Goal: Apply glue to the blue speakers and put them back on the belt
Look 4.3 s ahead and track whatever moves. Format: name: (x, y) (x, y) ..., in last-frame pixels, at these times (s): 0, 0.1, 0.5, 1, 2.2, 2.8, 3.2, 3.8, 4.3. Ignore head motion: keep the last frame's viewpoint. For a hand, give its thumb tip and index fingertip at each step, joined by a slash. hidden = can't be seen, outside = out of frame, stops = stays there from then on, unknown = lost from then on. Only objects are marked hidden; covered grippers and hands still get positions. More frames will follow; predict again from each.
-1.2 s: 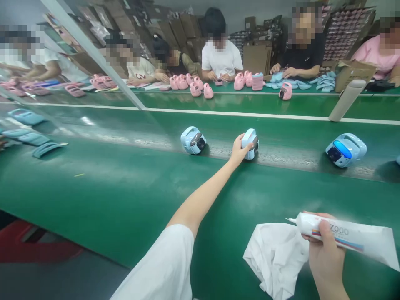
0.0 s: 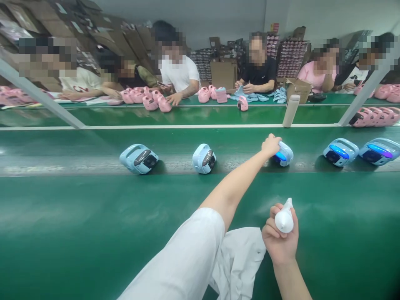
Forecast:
white glue tube: (285, 217) (283, 216) (279, 218) (279, 215) (299, 241) (297, 245) (298, 248) (299, 254) (300, 257)
light blue speaker: (281, 153) (278, 154) (235, 184) (233, 199) (224, 215) (223, 215) (222, 212) (222, 208) (223, 208)
left hand: (283, 145)/(281, 140) (278, 149)/(275, 146) (238, 170)/(234, 173) (237, 211)/(239, 195) (213, 195)/(229, 206) (212, 196)/(229, 206) (214, 187)/(227, 201) (213, 184)/(224, 198) (213, 183)/(225, 197)
right hand: (291, 210)/(282, 210) (289, 209)/(280, 210) (284, 210)/(275, 211) (283, 208)/(275, 208) (293, 233)/(293, 224) (293, 237)/(291, 225) (301, 245)/(294, 232) (295, 248)/(293, 235) (295, 253)/(294, 238)

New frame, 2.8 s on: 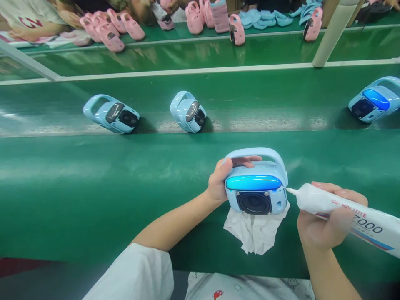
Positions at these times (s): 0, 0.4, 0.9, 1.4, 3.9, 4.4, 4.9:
white glue tube: (350, 217) (352, 222) (351, 227) (351, 230) (307, 250) (303, 250) (313, 247)
light blue speaker: (256, 182) (255, 178) (254, 173) stops
left hand: (231, 156)/(251, 168) (230, 145)/(248, 163) (227, 142)/(245, 159) (227, 141)/(246, 158) (255, 160)/(262, 149) (262, 169)/(266, 156) (260, 166)/(264, 154)
right hand: (344, 209)/(337, 194) (359, 219)/(344, 203) (343, 220)/(344, 206) (344, 226)/(341, 208) (284, 239)/(310, 234) (280, 225)/(296, 222) (283, 231)/(302, 223)

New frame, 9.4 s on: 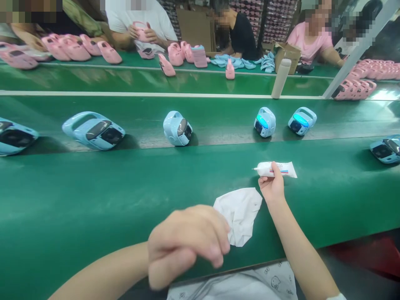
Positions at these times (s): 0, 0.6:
left hand: (192, 261)/(227, 265) (259, 117)/(258, 111)

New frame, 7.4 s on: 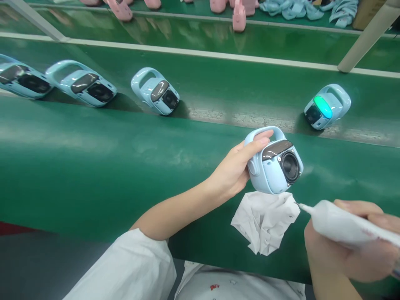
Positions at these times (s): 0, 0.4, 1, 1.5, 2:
white glue tube: hidden (342, 183) (334, 177) (330, 176) (337, 183)
light blue speaker: (274, 161) (241, 103) (251, 106) (243, 106) (243, 106)
light blue speaker: (327, 107) (327, 107) (327, 107) (313, 111) (298, 136)
left hand: (266, 138)/(272, 132) (245, 96)/(239, 87) (258, 105)/(246, 94) (310, 98)/(314, 90) (289, 123)/(282, 123)

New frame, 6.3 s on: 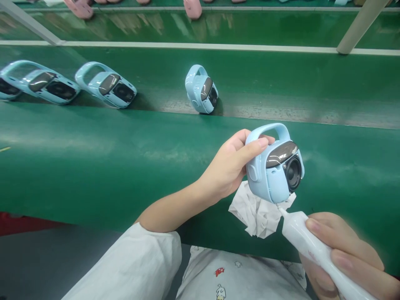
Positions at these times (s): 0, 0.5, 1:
light blue speaker: (275, 163) (272, 155) (268, 91)
left hand: (269, 138)/(267, 143) (268, 135)/(263, 139) (275, 82)/(271, 81)

